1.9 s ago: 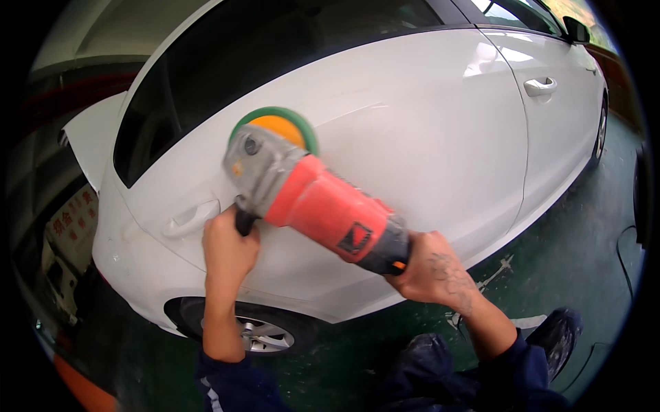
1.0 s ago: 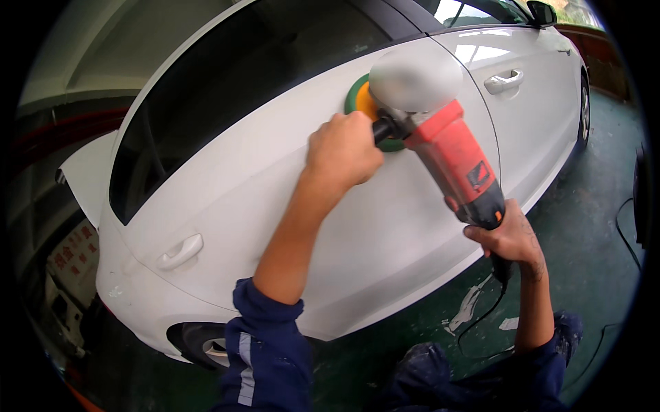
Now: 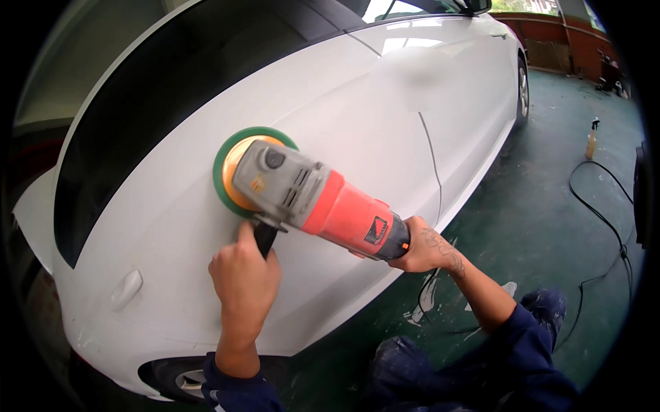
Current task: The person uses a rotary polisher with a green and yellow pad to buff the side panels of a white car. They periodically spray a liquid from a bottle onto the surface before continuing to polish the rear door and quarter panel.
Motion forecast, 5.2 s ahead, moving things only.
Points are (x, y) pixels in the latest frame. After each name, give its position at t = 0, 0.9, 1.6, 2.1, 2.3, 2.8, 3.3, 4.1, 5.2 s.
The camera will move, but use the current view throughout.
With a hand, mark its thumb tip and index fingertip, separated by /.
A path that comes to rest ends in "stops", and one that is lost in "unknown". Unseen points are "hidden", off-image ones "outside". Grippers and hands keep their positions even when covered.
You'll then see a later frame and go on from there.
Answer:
red rotary polisher with green and yellow pad: (315, 201) (379, 165) (318, 258) (441, 161) (432, 170) (342, 271) (420, 204) (389, 253) (418, 253)
left hand: (261, 247)/(254, 237) (324, 194)/(323, 184) (293, 293)/(281, 275) (408, 164)/(410, 159) (397, 178)/(399, 171) (321, 304)/(315, 293) (403, 225)/(398, 217) (374, 284)/(369, 272) (398, 287)/(390, 276)
right hand: (389, 259)/(394, 249) (417, 242)/(417, 237) (385, 284)/(384, 276) (440, 239)/(442, 235) (427, 249)/(429, 246) (386, 297)/(385, 291) (426, 264)/(426, 256) (391, 303)/(389, 296) (419, 297)/(419, 286)

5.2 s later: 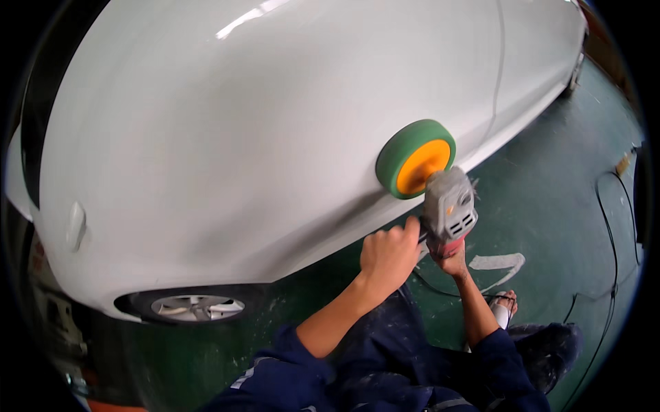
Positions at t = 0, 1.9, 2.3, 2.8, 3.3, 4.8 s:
red rotary polisher with green and yellow pad: (445, 201) (246, 322) (326, 297) (323, 303) (350, 294) (370, 284)
left hand: (416, 246)/(409, 231) (255, 332)/(230, 324) (332, 308)/(320, 300) (321, 312)/(321, 308) (352, 306)/(344, 297) (362, 311)/(361, 306)
right hand: (430, 251)/(433, 238) (323, 310)/(316, 301) (381, 275)/(379, 268) (379, 279)/(373, 269) (408, 277)/(402, 267) (433, 283)/(430, 274)

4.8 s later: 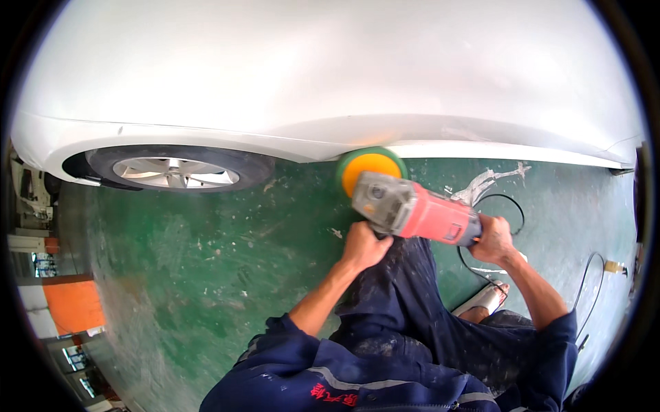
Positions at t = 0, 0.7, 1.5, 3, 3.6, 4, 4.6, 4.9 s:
red rotary polisher with green and yellow pad: (409, 208) (368, 202) (374, 219) outside hidden hidden hidden hidden
left hand: (388, 236)/(386, 228) (357, 209)/(351, 198) (362, 249)/(359, 245) unknown
right hand: (474, 241)/(474, 230) (443, 209)/(446, 200) (445, 240)/(451, 231) (539, 404)/(533, 406) (563, 393)/(557, 398) (611, 317)/(611, 317) (612, 272)/(612, 272) (603, 282)/(605, 279)

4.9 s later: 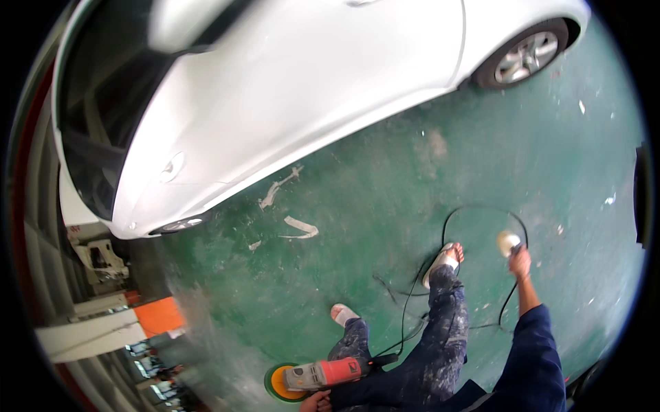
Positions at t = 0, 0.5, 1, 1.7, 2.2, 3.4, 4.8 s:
red rotary polisher with green and yellow pad: (322, 374) (274, 359) (219, 371) (219, 338) (207, 332) (180, 312) (172, 301)
translucent spray bottle: (509, 244) (261, 361) (194, 393) (167, 356) (179, 275) (153, 264) (167, 280)
left hand: (326, 395)/(317, 407) (280, 361)/(287, 367) (223, 370)/(237, 368) (228, 337)/(236, 342) (209, 335)/(212, 335) (181, 312)/(182, 314) (172, 302)/(173, 305)
right hand: (512, 249)/(520, 244) (281, 365)/(287, 351) (206, 411)/(205, 401) (173, 358)/(167, 349) (156, 250)/(169, 250) (138, 241)/(151, 245) (160, 253)/(170, 262)

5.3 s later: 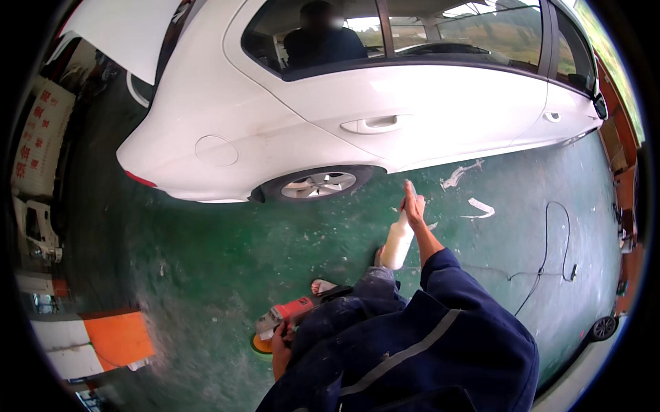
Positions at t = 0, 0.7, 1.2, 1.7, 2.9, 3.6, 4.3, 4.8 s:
red rotary polisher with green and yellow pad: (284, 319) (285, 316) (288, 314) (290, 316) (301, 337) (295, 329) (297, 330) (350, 276)
translucent spray bottle: (398, 239) (418, 236) (426, 219) (410, 204) (333, 194) (339, 225) (394, 249) (414, 213)
left hand: (281, 323)/(284, 325) (282, 322)/(285, 322) (285, 320)/(288, 322) (289, 322)/(292, 324) (307, 326)/(311, 325) (299, 330)/(304, 332) (299, 337)/(302, 345) (341, 295)/(345, 300)
right hand: (407, 183)/(402, 206) (444, 183)/(432, 202) (451, 164)/(439, 182) (434, 138)/(423, 162) (301, 163)/(292, 136) (325, 171)/(326, 181) (406, 196)/(397, 216) (418, 188)/(412, 200)

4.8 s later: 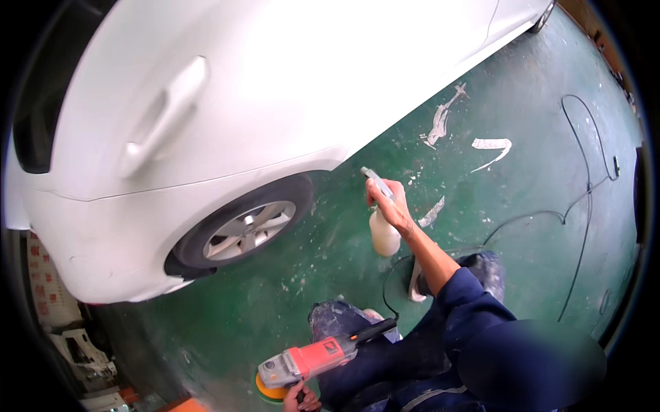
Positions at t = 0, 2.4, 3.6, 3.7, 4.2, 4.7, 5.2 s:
red rotary polisher with green and yellow pad: (307, 360) (330, 290) (328, 285) (329, 284) (328, 270) (353, 241) (361, 231)
translucent spray bottle: (384, 226) (378, 212) (379, 196) (387, 191) (523, 249) (515, 317) hidden
left hand: (300, 390)/(304, 398) (321, 315)/(321, 323) (313, 307)/(313, 314) (312, 304)/(312, 312) (321, 291)/(316, 298) (354, 270)/(349, 274) (364, 262)/(357, 267)
right hand: (369, 183)/(373, 203) (359, 181)/(363, 189) (379, 150)/(379, 160) (388, 139)/(387, 149) (544, 245)/(545, 246) (532, 312)/(533, 318) (495, 284)/(521, 261)

